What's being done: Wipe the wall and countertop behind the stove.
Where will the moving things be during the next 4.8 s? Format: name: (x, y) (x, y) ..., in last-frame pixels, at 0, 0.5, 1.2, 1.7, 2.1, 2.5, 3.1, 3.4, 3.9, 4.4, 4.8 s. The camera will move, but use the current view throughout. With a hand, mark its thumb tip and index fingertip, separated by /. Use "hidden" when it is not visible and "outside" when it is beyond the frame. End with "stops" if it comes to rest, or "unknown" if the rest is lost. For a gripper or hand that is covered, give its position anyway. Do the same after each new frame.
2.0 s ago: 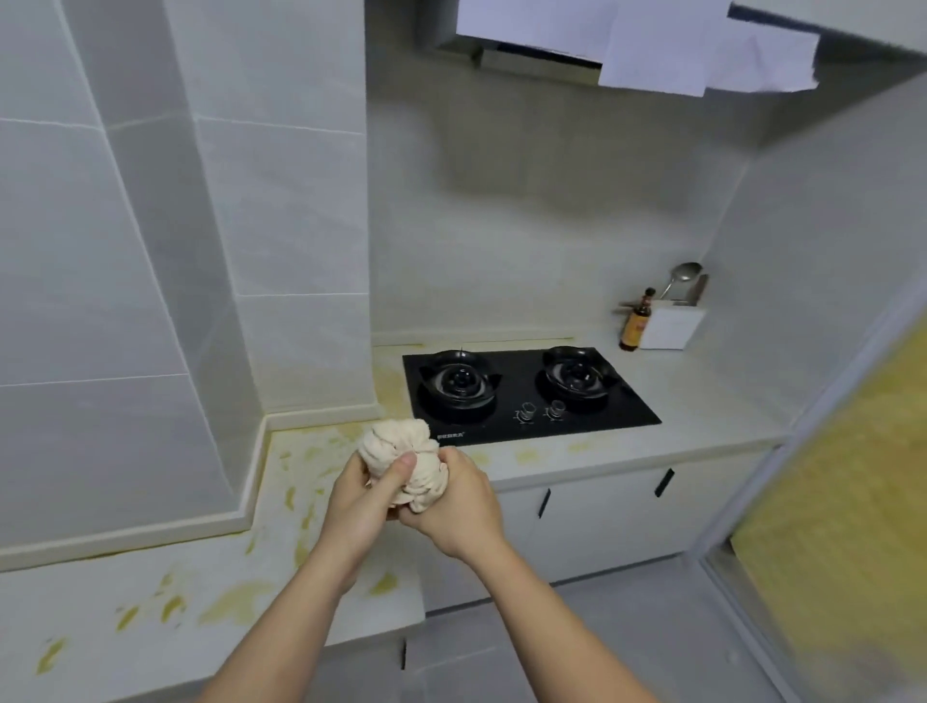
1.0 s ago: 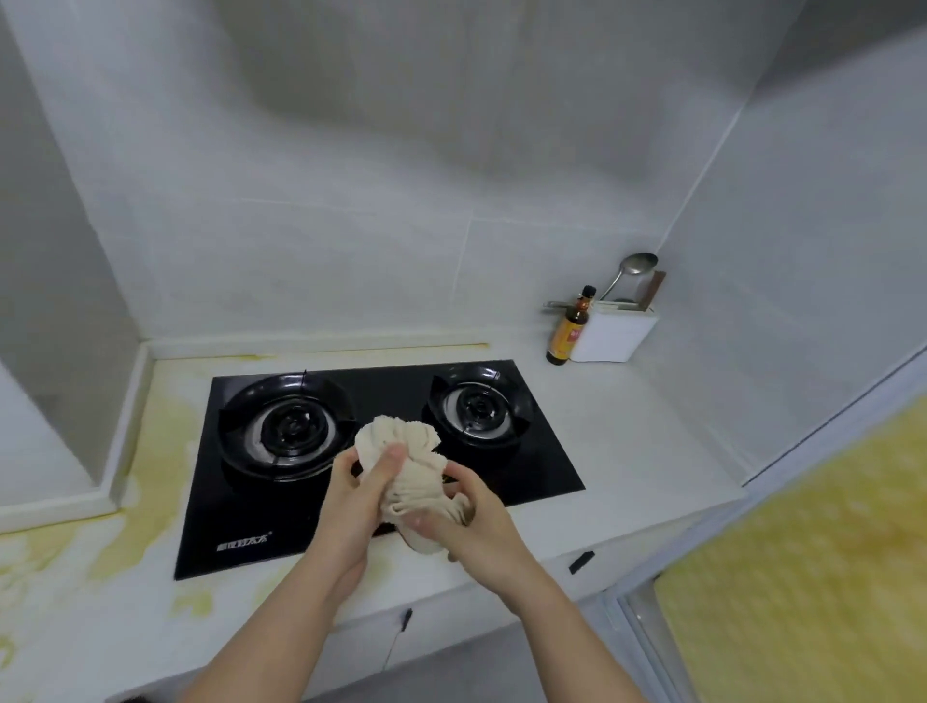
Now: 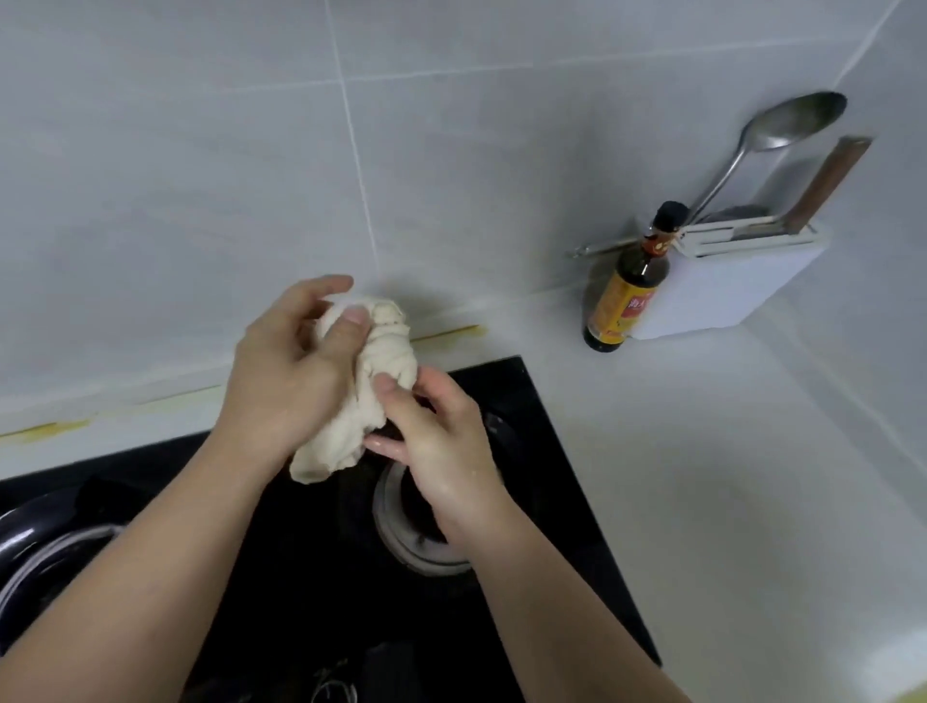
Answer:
cream cloth with red label: (362, 380) (443, 338) (519, 345) (542, 323) (524, 327) (475, 336) (257, 377) (127, 410) outside outside outside
left hand: (353, 308)/(357, 288) (424, 324)/(417, 293) (529, 364)/(517, 319) (521, 372)/(521, 321) (527, 361)/(523, 324) (463, 359)/(462, 330) (232, 398)/(264, 375) (87, 430)/(137, 402) outside outside outside
right hand: (380, 386)/(377, 392) (461, 332)/(470, 358) (554, 344)/(555, 359) (560, 315)/(563, 323) (534, 337)/(548, 301) (481, 339)/(475, 324) (247, 387)/(267, 365) (115, 429)/(134, 404) outside outside (7, 352)/outside

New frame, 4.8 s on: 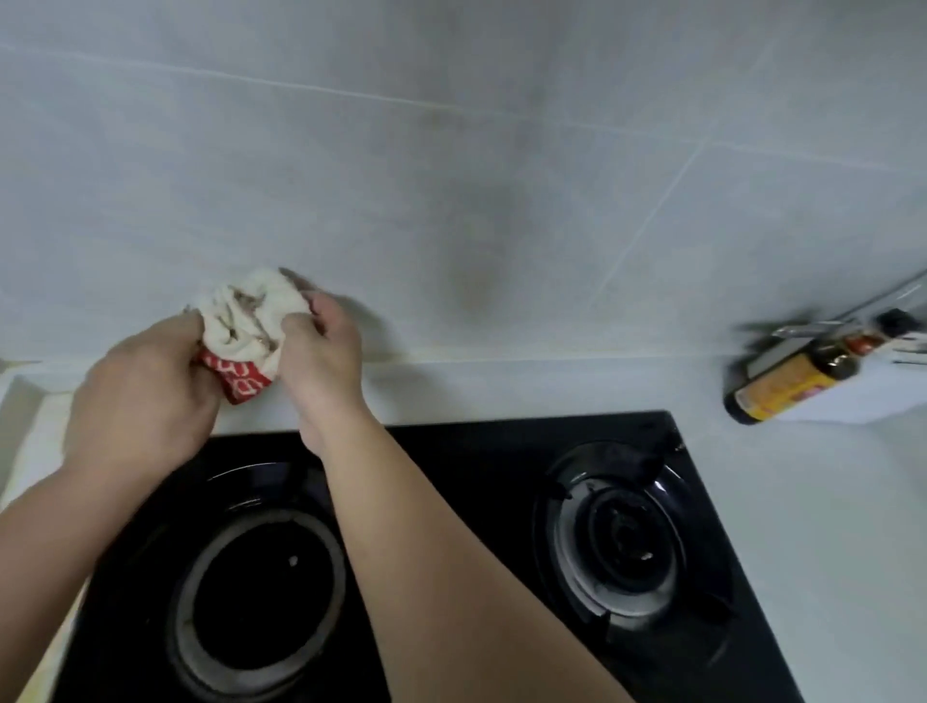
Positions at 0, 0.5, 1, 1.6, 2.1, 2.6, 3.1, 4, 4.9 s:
cream cloth with red label: (246, 330) (627, 354) (646, 355) (488, 358) (263, 370) (90, 376) (35, 414) (111, 403) (91, 420)
left hand: (203, 376)/(214, 351) (581, 376)/(580, 339) (625, 388)/(618, 371) (465, 382)/(466, 370) (226, 428)/(245, 373) (82, 427)/(73, 363) (54, 510)/(51, 428) (98, 414)/(85, 361) (103, 427)/(117, 397)
right hand: (294, 323)/(280, 291) (659, 350)/(655, 333) (642, 383)/(649, 349) (484, 382)/(492, 373) (253, 393)/(287, 385) (86, 398)/(114, 369) (61, 428)/(54, 369) (95, 445)/(130, 363) (67, 492)/(92, 442)

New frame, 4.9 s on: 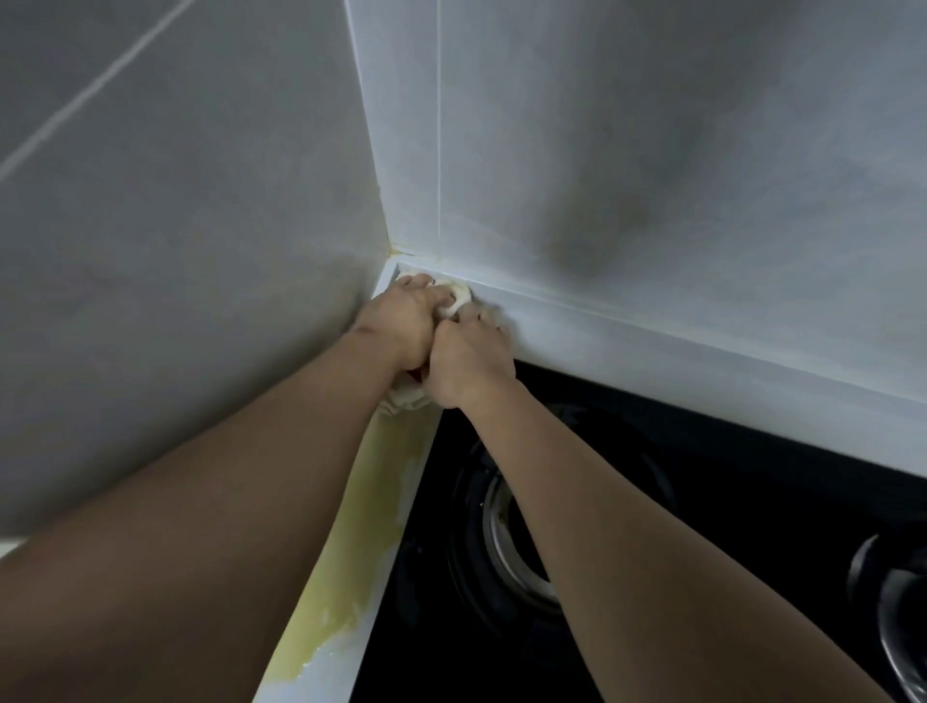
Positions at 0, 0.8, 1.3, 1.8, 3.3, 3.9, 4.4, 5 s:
cream cloth with red label: (437, 316) (392, 434) (360, 534) (275, 681) outside outside outside outside
left hand: (441, 324)/(449, 301) (401, 465)/(414, 414) (363, 582)/(377, 531) outside/(288, 700) outside outside outside outside
right hand: (420, 371)/(436, 335) (374, 519)/(397, 474) (348, 640)/(360, 579) outside outside outside outside outside

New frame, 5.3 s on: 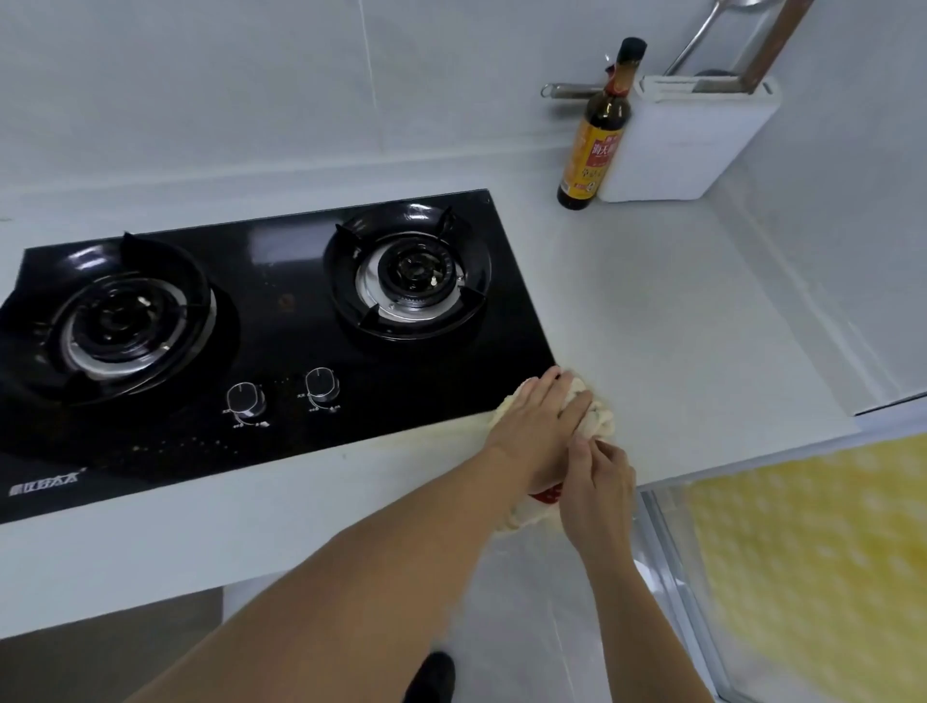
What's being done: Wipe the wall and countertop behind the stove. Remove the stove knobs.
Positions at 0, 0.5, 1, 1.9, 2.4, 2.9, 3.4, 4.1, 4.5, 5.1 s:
cream cloth with red label: (562, 435) (464, 461) (294, 495) (587, 441) (534, 316) (544, 360) (525, 421) (329, 468) (153, 521) outside
left hand: (574, 439)/(580, 389) (450, 463)/(467, 411) (263, 517)/(291, 458) (638, 417)/(657, 370) (594, 270)/(606, 266) (624, 366)/(621, 341) (589, 455)/(601, 423) (330, 528)/(355, 481) (101, 592)/(123, 531) outside
right hand: (585, 438)/(574, 440) (471, 459)/(453, 474) (259, 508)/(256, 540) (715, 406)/(659, 415) (774, 422)/(720, 416) (746, 397)/(704, 395) (613, 416)/(613, 409) (339, 519)/(350, 458) (108, 568)/(112, 500) outside

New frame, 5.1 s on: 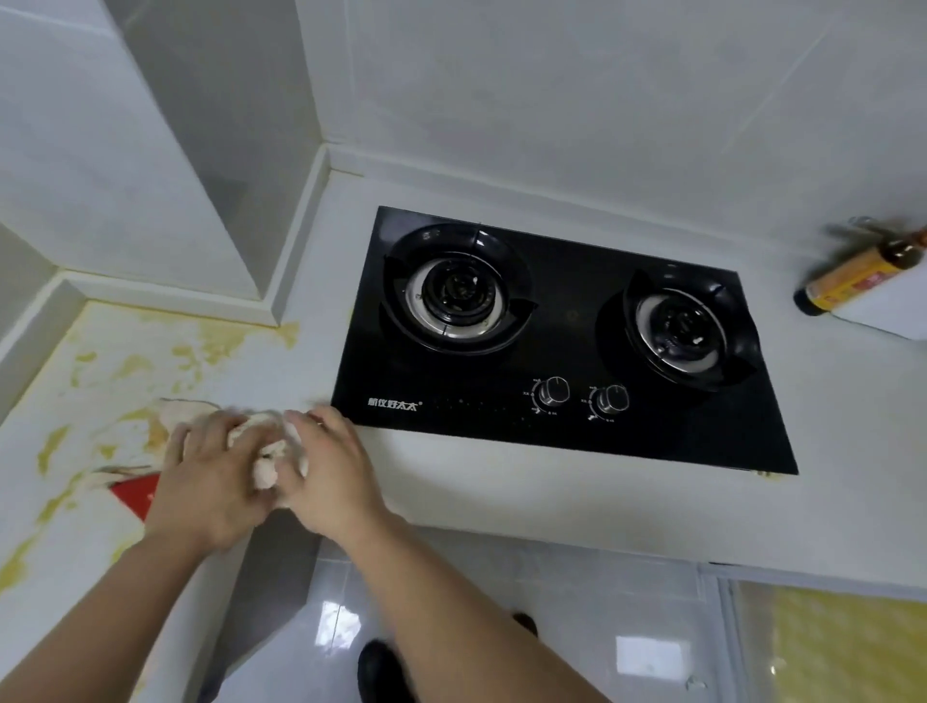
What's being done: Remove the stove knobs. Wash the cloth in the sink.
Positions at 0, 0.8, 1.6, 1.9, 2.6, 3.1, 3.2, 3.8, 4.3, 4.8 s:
cream cloth with red label: (239, 449) (205, 470) (205, 470) (205, 470) (205, 470) (235, 462) (239, 453) (204, 496) outside outside
left hand: (276, 482)/(271, 438) (572, 398)/(554, 376) (560, 411)/(550, 389) (562, 409)/(552, 388) (445, 413)/(449, 423) (260, 478)/(231, 415) (266, 482)/(249, 421) (191, 548)/(190, 484) outside unknown
right hand: (287, 458)/(291, 416) (599, 400)/(605, 382) (597, 414)/(610, 406) (596, 413)/(610, 405) (504, 387)/(506, 411) (274, 506)/(248, 447) (271, 503)/(243, 448) (202, 463)/(173, 466) outside unknown

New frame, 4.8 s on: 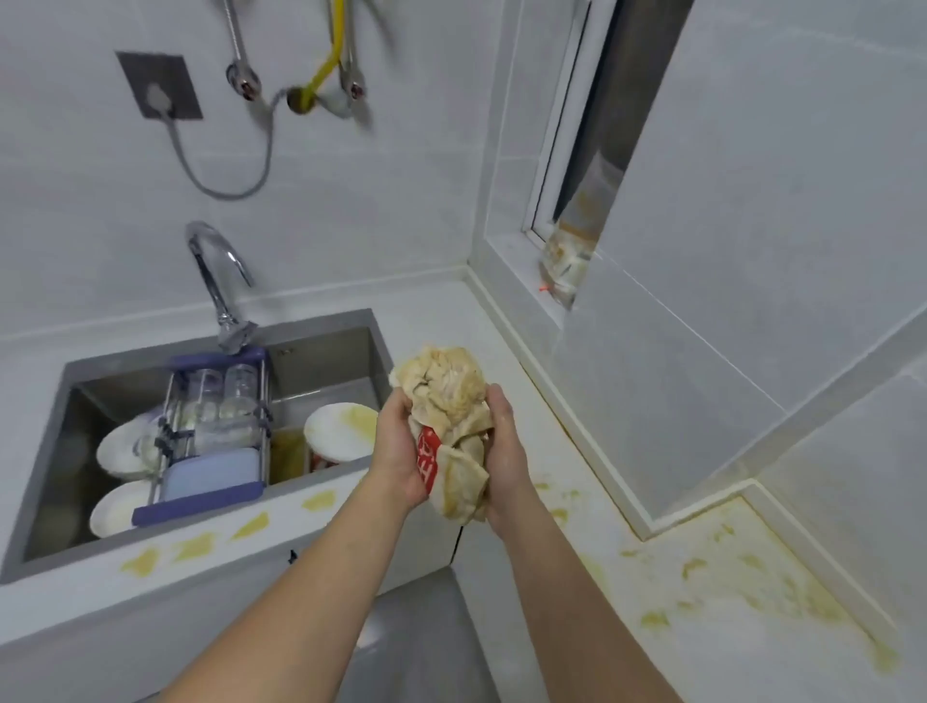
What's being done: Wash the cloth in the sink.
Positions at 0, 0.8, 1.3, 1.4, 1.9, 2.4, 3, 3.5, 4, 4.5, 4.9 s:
cream cloth with red label: (446, 426) (315, 376) (311, 383) (307, 384) (308, 375) (280, 379) (281, 390) (298, 371) (286, 382) (298, 388) (290, 387)
chrome faucet lever: (239, 339) (220, 311) (223, 327) stops
left hand: (428, 383)/(467, 384) (227, 328)/(229, 319) (240, 352)/(245, 330) (239, 322)/(245, 314) (273, 301)/(274, 310) (234, 305)/(233, 307) (255, 334)/(261, 323) (271, 307)/(277, 307) (247, 300)/(278, 318) (256, 326)/(270, 328) (260, 309)/(265, 315)
right hand: (483, 380)/(451, 390) (287, 321)/(293, 319) (270, 326)/(293, 324) (268, 328)/(286, 324) (312, 339)/(334, 326) (296, 318)/(290, 314) (262, 307)/(256, 305) (289, 297)/(279, 319) (296, 304)/(279, 314) (291, 320)/(277, 337) (267, 313)/(272, 317)

